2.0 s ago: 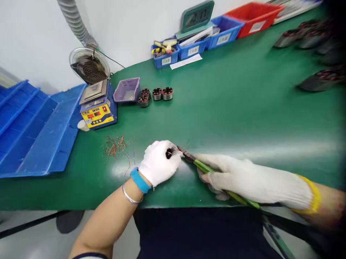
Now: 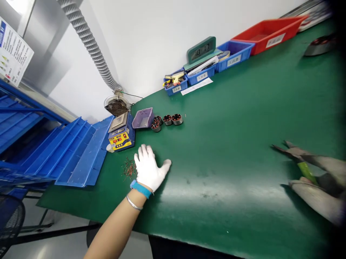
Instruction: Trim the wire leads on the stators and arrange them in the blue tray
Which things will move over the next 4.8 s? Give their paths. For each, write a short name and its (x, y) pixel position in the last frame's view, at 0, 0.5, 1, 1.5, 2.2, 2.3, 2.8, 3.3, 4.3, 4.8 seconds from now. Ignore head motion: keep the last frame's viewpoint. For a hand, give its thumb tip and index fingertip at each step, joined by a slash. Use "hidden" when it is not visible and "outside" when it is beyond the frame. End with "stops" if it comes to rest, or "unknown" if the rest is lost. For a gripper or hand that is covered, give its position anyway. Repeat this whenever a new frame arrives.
copper-wound stator: (156, 127) (160, 129) (195, 195) (187, 188) (186, 186) (187, 186) (187, 187) (190, 185) (191, 188) (187, 185)
left hand: (169, 160)/(150, 146) (167, 132)/(162, 131) (207, 219)/(181, 157) (198, 201)/(177, 153) (203, 197)/(176, 154) (204, 198)/(176, 153) (201, 199)/(180, 153) (195, 197)/(186, 158) (194, 189)/(196, 188) (192, 206)/(185, 160)

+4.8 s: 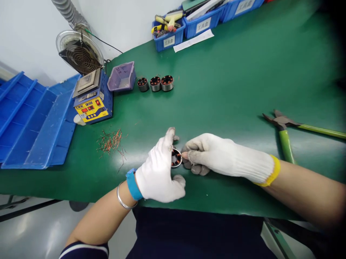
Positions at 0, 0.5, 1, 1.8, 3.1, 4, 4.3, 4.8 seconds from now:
green-handled cutting pliers: (290, 128) (290, 128) (290, 128) (290, 128) hidden (191, 172) (191, 167) (222, 168)
copper-wound stator: (175, 158) (176, 153) (182, 164) (175, 161) (162, 151) (162, 152) (154, 161) (153, 157)
left hand: (177, 177)/(174, 131) (184, 170)/(180, 144) (188, 162)/(187, 163) (181, 166)/(180, 150) (168, 149)/(169, 152) (171, 149)/(172, 153) (158, 139)/(159, 138) (131, 122)/(133, 122)
right hand: (179, 158)/(187, 164) (184, 163)/(192, 170) (189, 164)/(206, 176) (182, 158)/(198, 168) unknown

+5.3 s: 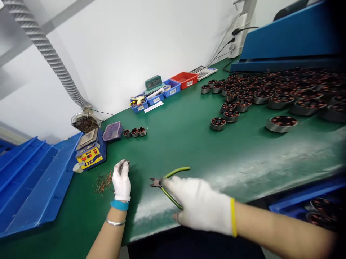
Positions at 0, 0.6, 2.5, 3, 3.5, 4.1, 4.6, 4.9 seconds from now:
copper-wound stator: (142, 132) (142, 132) (143, 133) (154, 169) (155, 180) (154, 180) stops
left hand: (126, 161)/(124, 160) (197, 169)/(176, 150) (150, 139)/(143, 134) (153, 174)/(152, 169) (163, 181)/(146, 158) (163, 184)/(142, 157) (162, 188)/(145, 157) (162, 189)/(147, 157)
right hand: (175, 197)/(163, 170) (200, 139)/(197, 130) (187, 170)/(171, 148) (181, 164)/(177, 157) (156, 172)/(161, 175) (154, 171)/(159, 173) (160, 173)/(164, 177) (167, 167)/(170, 170)

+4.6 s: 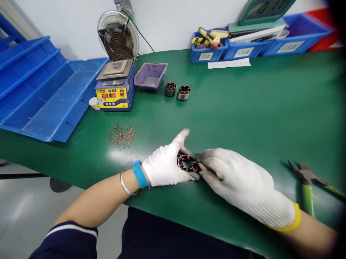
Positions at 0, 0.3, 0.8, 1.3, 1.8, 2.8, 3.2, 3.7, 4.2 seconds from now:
copper-wound stator: (188, 164) (187, 163) (186, 163) (191, 167) (190, 167) (204, 175) (204, 175) (211, 175) (220, 189)
left hand: (201, 180)/(188, 129) (199, 180)/(191, 131) (190, 177)/(191, 135) (195, 180)/(196, 152) (198, 185)/(195, 151) (197, 177)/(198, 175) (194, 190)/(203, 169) (204, 166)/(197, 158) (197, 162)/(197, 175)
right hand: (204, 161)/(203, 165) (210, 155)/(210, 159) (198, 169)/(189, 163) (223, 167)/(219, 148) (198, 169)/(191, 164) (211, 180)/(204, 163) (197, 177)/(204, 188) (208, 177)/(213, 193) (223, 192)/(237, 212)

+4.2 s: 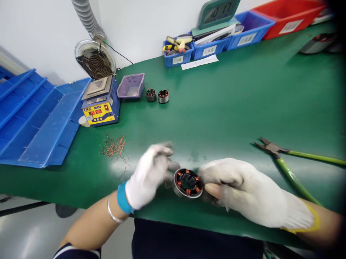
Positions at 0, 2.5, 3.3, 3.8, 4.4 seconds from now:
green-handled cutting pliers: (283, 155) hidden (196, 180) (194, 179) (194, 177)
copper-wound stator: (188, 183) (164, 156) (169, 158) (168, 158) (165, 165)
left hand: (175, 162)/(183, 174) (168, 156)/(172, 158) (172, 159)/(172, 162) (171, 159)/(172, 161) (165, 151)/(165, 148)

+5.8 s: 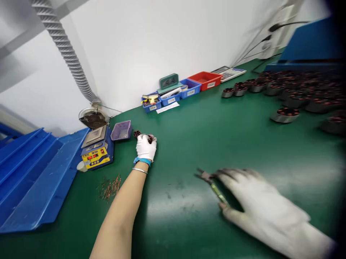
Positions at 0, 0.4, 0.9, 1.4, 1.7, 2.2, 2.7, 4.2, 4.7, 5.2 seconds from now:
green-handled cutting pliers: (215, 187) (230, 168) stops
copper-wound stator: (150, 139) (165, 207) (168, 210) (160, 204) (164, 203) (163, 206) (162, 206) (161, 206) (163, 208) (167, 208)
left hand: (155, 139)/(151, 140) (163, 218)/(165, 194) (179, 213)/(154, 173) (178, 211)/(149, 171) (177, 212)/(147, 170) (176, 212)/(150, 170) (177, 213)/(146, 169) (174, 222)/(159, 176) (174, 219)/(166, 191) (167, 210)/(169, 206)
right hand: (224, 201)/(212, 179) (193, 196)/(184, 173) (166, 197)/(170, 200) (176, 191)/(179, 193) (170, 188)/(173, 191) (175, 190)/(179, 194) (171, 189)/(174, 195) unknown

